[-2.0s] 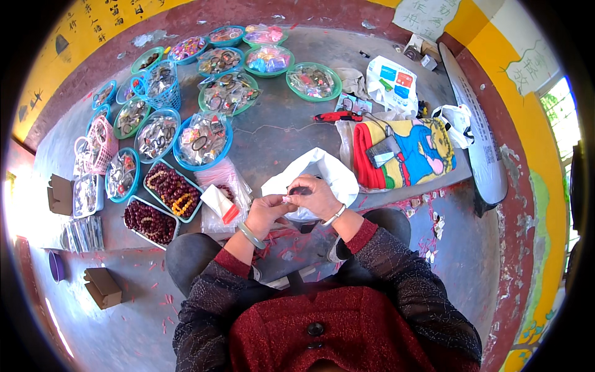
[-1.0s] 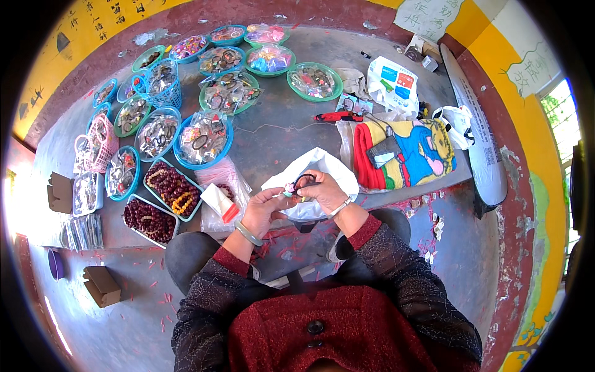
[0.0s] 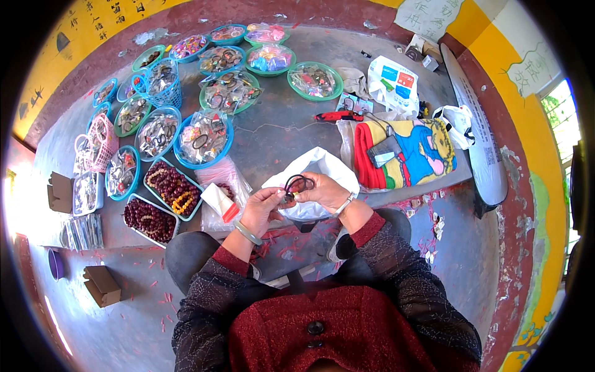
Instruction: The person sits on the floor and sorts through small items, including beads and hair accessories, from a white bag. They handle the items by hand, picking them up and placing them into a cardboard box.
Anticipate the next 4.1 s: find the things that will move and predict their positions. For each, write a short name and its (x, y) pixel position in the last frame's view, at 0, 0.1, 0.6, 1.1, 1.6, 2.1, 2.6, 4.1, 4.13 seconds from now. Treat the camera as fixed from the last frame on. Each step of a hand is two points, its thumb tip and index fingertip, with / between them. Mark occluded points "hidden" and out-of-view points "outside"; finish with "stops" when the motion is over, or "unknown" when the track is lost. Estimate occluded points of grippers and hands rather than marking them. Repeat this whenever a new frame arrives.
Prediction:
left hand: (282, 194)/(285, 191) (285, 199)/(286, 192) (294, 208)/(292, 198) (294, 209)/(293, 196) (296, 211)/(290, 192) (294, 210)/(294, 200) (293, 206)/(295, 197) (278, 195)/(277, 190) (279, 195)/(278, 190)
right hand: (297, 197)/(292, 183) (297, 196)/(292, 184) (293, 202)/(296, 195) (292, 203)/(295, 194) (293, 205)/(291, 198) (297, 204)/(295, 198) (297, 206)/(298, 197) (293, 192)/(289, 187) (292, 192)/(289, 188)

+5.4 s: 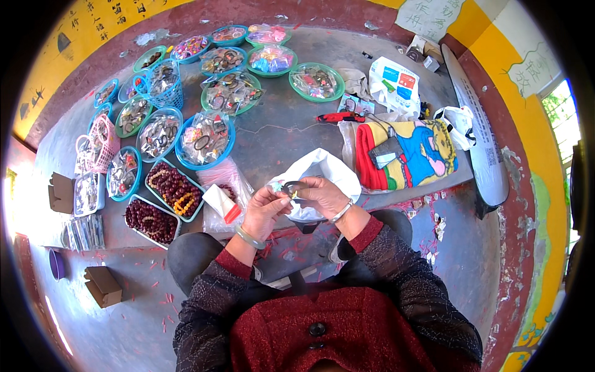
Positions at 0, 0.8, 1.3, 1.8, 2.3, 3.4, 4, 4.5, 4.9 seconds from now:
left hand: (285, 199)/(282, 196) (279, 194)/(282, 190) (279, 196)/(281, 191) (277, 196)/(283, 190) (279, 200)/(281, 192) (281, 198)/(281, 195) (276, 192)/(277, 187) (279, 195)/(283, 189) (284, 199)/(288, 184)
right hand: (298, 189)/(291, 185) (291, 199)/(289, 192) (291, 199)/(287, 191) (291, 195)/(291, 190) (294, 192)/(292, 190) (293, 197)/(293, 187) (296, 190)/(290, 186) (293, 197)/(287, 185) (296, 195)/(291, 190)

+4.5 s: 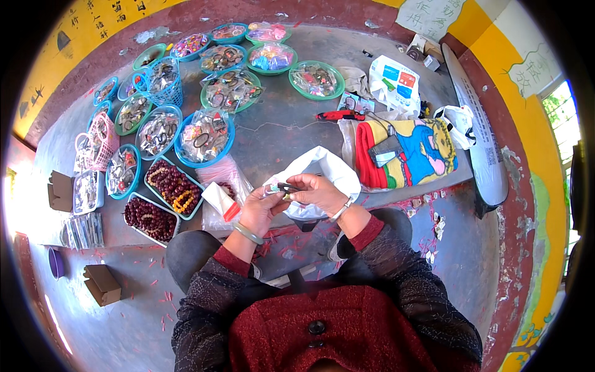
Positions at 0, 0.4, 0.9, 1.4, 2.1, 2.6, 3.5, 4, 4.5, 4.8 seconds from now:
bunch of dark hair ties with charms: (285, 189) (289, 190) (294, 198) (288, 187) (289, 188) (290, 188) (283, 186) stops
small clear plastic bag with pink strip: (277, 189) (280, 188) (290, 199) (296, 190) (297, 191) (294, 190) (284, 186) stops
left hand: (279, 193)/(282, 187) (283, 197)/(287, 181) (294, 213)/(294, 197) (286, 198)/(287, 192) (285, 197)/(289, 192) (286, 196)/(288, 191) (283, 193)/(282, 191) (291, 201)/(287, 192) stops
right hand: (292, 195)/(286, 183) (295, 193)/(290, 188) (299, 209)/(295, 191) (296, 187)/(295, 186) (299, 183)/(295, 186) (299, 190)/(295, 188) (296, 199)/(294, 184) (295, 201)/(293, 185) (297, 202)/(294, 195) (293, 194)/(293, 191)

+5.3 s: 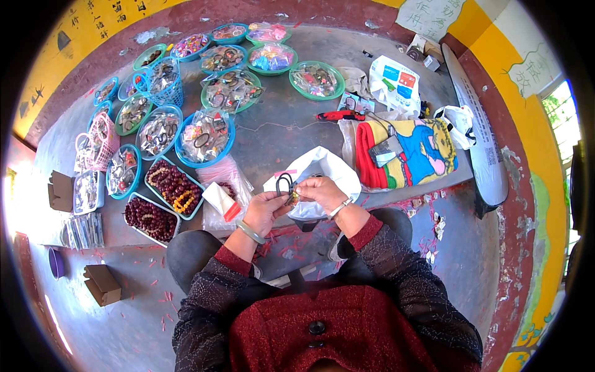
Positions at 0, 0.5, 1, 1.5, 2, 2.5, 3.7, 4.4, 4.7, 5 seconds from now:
bunch of dark hair ties with charms: (286, 188) (292, 193) (294, 198) (295, 198) (290, 201) (292, 205) (290, 196) (289, 201) stops
small clear plastic bag with pink strip: (286, 182) (292, 185) (294, 190) (294, 191) (289, 192) stops
right hand: (297, 189)/(295, 190) (299, 186)/(297, 174) (300, 195)/(295, 187) (298, 196)/(295, 194) (298, 190)/(293, 186) (297, 196)/(293, 191) (301, 191)/(296, 182) (298, 198)/(291, 190) (296, 201)/(291, 193) (296, 203)/(294, 200)

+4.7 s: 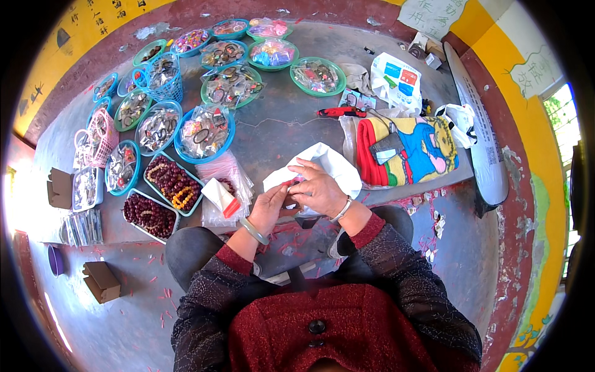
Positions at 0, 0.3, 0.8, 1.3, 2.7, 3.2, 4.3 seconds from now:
bunch of dark hair ties with charms: (290, 200) (290, 201) (290, 201) (294, 189) (292, 197) (295, 212) (285, 230)
small clear plastic bag with pink strip: (289, 189) (289, 190) (291, 193) (289, 184) (289, 188) (293, 204) (284, 223)
left hand: (284, 188)/(295, 184) (285, 188)/(295, 185) (286, 192)/(295, 187) (279, 191)/(286, 179) (282, 188)/(284, 188) (285, 205)/(290, 202) (282, 222)/(286, 216)
right hand: (297, 197)/(292, 190) (296, 200)/(294, 196) (296, 200)/(298, 197) (288, 193)/(290, 172) (296, 185)/(290, 182) (300, 198)/(299, 197) (292, 220)/(290, 214)

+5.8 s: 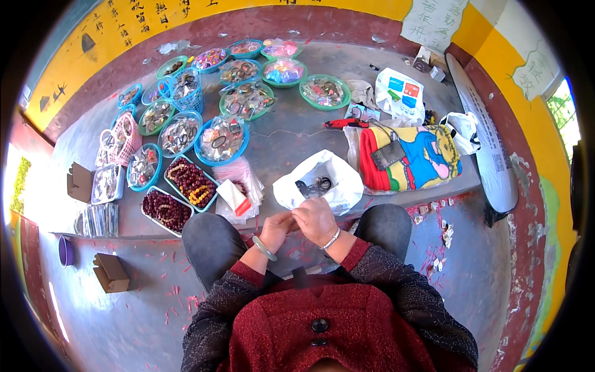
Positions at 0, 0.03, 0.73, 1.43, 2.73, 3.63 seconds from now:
bunch of dark hair ties with charms: hidden hidden hidden hidden (281, 215) (265, 209)
small clear plastic bag with pink strip: hidden hidden hidden hidden (283, 217) (267, 210)
left hand: (293, 217)/(299, 214) (293, 218)/(299, 214) (292, 223)/(297, 219) (292, 224)/(296, 222) (265, 206)/(271, 204) (252, 201)/(257, 198)
right hand: (296, 215)/(298, 214) (296, 215)/(298, 215) (297, 221)/(301, 221) (297, 221)/(300, 221) (307, 229)/(302, 228) (312, 231)/(299, 223)

